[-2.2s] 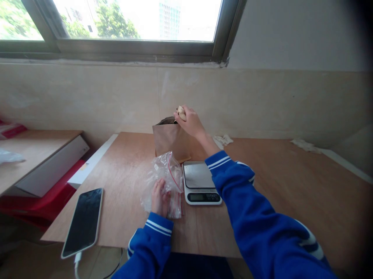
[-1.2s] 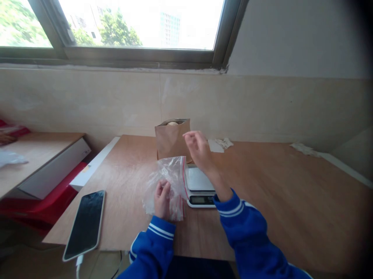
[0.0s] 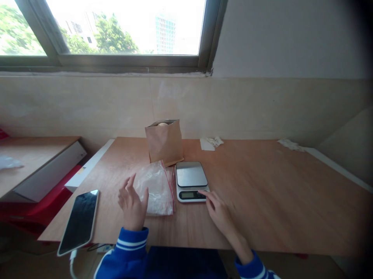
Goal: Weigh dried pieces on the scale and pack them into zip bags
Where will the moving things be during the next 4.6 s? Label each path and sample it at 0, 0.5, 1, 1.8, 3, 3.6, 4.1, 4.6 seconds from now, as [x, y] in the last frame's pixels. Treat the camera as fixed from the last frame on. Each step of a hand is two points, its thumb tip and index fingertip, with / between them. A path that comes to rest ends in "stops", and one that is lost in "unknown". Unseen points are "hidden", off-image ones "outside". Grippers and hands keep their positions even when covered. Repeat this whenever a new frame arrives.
small bunch of dark-edged dried pieces: hidden hidden hidden hidden hidden hidden [168, 122] [185, 123]
left hand: [148, 187]/[138, 174] [170, 188]/[168, 175] [167, 186]/[165, 175] [167, 123]/[170, 123] [173, 131]/[166, 130] unknown
right hand: [208, 199]/[199, 192] [208, 200]/[199, 194] [208, 198]/[198, 194] [224, 176]/[219, 174] stops

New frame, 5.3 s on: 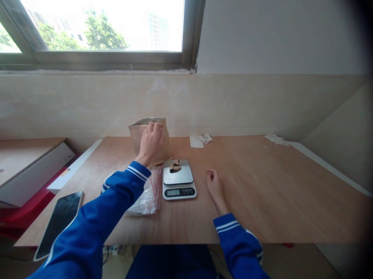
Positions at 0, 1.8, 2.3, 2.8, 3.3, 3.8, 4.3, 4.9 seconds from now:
round pale dried piece: hidden hidden hidden hidden [155, 120] [149, 109] [183, 164] [181, 175]
flat brown dried slice: hidden hidden hidden hidden hidden [152, 113] [189, 164] [185, 168]
right hand: [209, 174]/[206, 172] [209, 175]/[205, 174] [209, 175]/[205, 174] [209, 175]/[205, 174] [209, 175]/[205, 174] [209, 175]/[205, 174] [200, 169]/[190, 166] [191, 172]/[189, 169]

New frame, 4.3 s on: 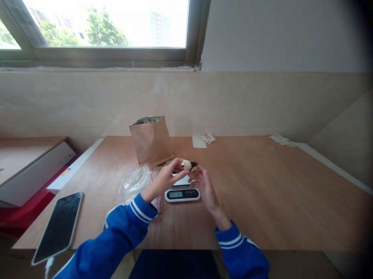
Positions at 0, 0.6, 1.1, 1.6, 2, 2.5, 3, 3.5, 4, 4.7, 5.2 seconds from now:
clear zip bag with red seal: [138, 184] [138, 184] [138, 184] [138, 184] [138, 184] [138, 184] [131, 192] hidden [139, 176] [144, 167] [129, 166]
round pale dried piece: [186, 165] [183, 176] [177, 179] [170, 178] [174, 176] stops
flat brown dried slice: [194, 166] [189, 170] [190, 173] [190, 172] [190, 172] [190, 172] [190, 172] [190, 172] [187, 172] [192, 165] [167, 171]
left hand: [189, 172]/[187, 166] [186, 184]/[185, 173] [177, 184]/[177, 172] [172, 181]/[174, 173] [175, 178]/[176, 170] [155, 189]/[148, 179] [141, 187]/[140, 188] [166, 194]/[168, 185] [143, 167]/[143, 174] [151, 166]/[149, 159] [151, 168]/[150, 175]
right hand: [204, 171]/[193, 168] [194, 174]/[193, 170] [195, 172]/[197, 174] [209, 180]/[207, 179] [216, 187]/[214, 186] [216, 189]/[215, 186] [217, 188]/[215, 186] [171, 187]/[170, 182] [190, 179]/[187, 172] [189, 167]/[189, 161] [167, 169]/[165, 170]

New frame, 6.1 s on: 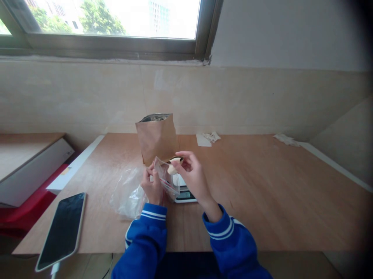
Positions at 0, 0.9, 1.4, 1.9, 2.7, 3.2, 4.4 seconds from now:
clear zip bag with red seal: [166, 178] [166, 178] [164, 177] [172, 172] [190, 194] [192, 198] [191, 199]
small bunch of dark-edged dried pieces: hidden [182, 158] [168, 176] [174, 173] [181, 197] [181, 201] [180, 200]
round pale dried piece: [174, 166] [167, 177] [163, 175] [170, 171] [191, 197] [192, 202] [191, 202]
flat brown dried slice: hidden [166, 182] [163, 180] [171, 176] [203, 197] [204, 201] [202, 200]
right hand: [173, 163]/[177, 155] [181, 160]/[180, 157] [174, 167]/[175, 162] [186, 181]/[184, 177] [212, 186]/[207, 183] [217, 190]/[210, 190] [212, 190]/[208, 188]

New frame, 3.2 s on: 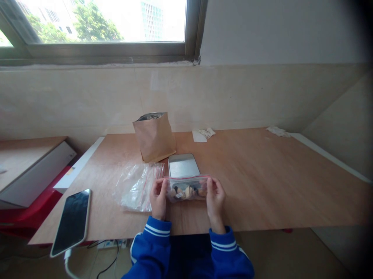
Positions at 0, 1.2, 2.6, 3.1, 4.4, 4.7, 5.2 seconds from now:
left hand: [167, 181]/[168, 182] [169, 182]/[170, 182] [173, 184]/[173, 185] [176, 186]/[176, 187] [182, 190]/[182, 189] [180, 189]/[180, 189] [183, 190]/[182, 190]
right hand: [210, 180]/[205, 181] [206, 180]/[203, 179] [199, 183]/[197, 182] [194, 185]/[193, 183] [191, 187]/[189, 186] [190, 188]/[190, 188] [190, 189]/[188, 189]

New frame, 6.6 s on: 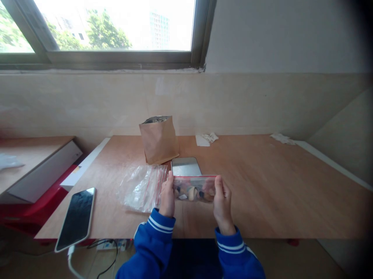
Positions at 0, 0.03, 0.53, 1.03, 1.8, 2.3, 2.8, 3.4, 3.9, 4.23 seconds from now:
brown paper pouch: [159, 140] [159, 140] [159, 140] [160, 144] [169, 161] [167, 167] [167, 166] [166, 160] [159, 153] [159, 151]
clear zip bag with red seal: [194, 189] [195, 188] [235, 175] [229, 170] [226, 166] stops
small bunch of dark-edged dried pieces: [182, 193] [183, 191] [227, 176] [223, 167] stops
round pale dried piece: [192, 194] [193, 192] [234, 179] [232, 176] [227, 170] stops
flat brown dried slice: [205, 194] [206, 192] [246, 181] [243, 177] [237, 169] stops
handful of brown dried slices: hidden hidden hidden hidden hidden hidden hidden [200, 161] [190, 166] [189, 166]
left hand: [173, 174]/[184, 176] [172, 172]/[183, 175] [153, 157]/[135, 146] [155, 161]/[152, 155] [152, 163]/[153, 158] [151, 162]/[153, 159] [151, 163]/[153, 158] [150, 164]/[152, 159] [146, 163]/[147, 158] [145, 163]/[147, 159]
right hand: [219, 177]/[206, 183] [221, 176]/[209, 182] [249, 161]/[250, 166] [223, 169]/[224, 161] [170, 168]/[166, 161] unknown

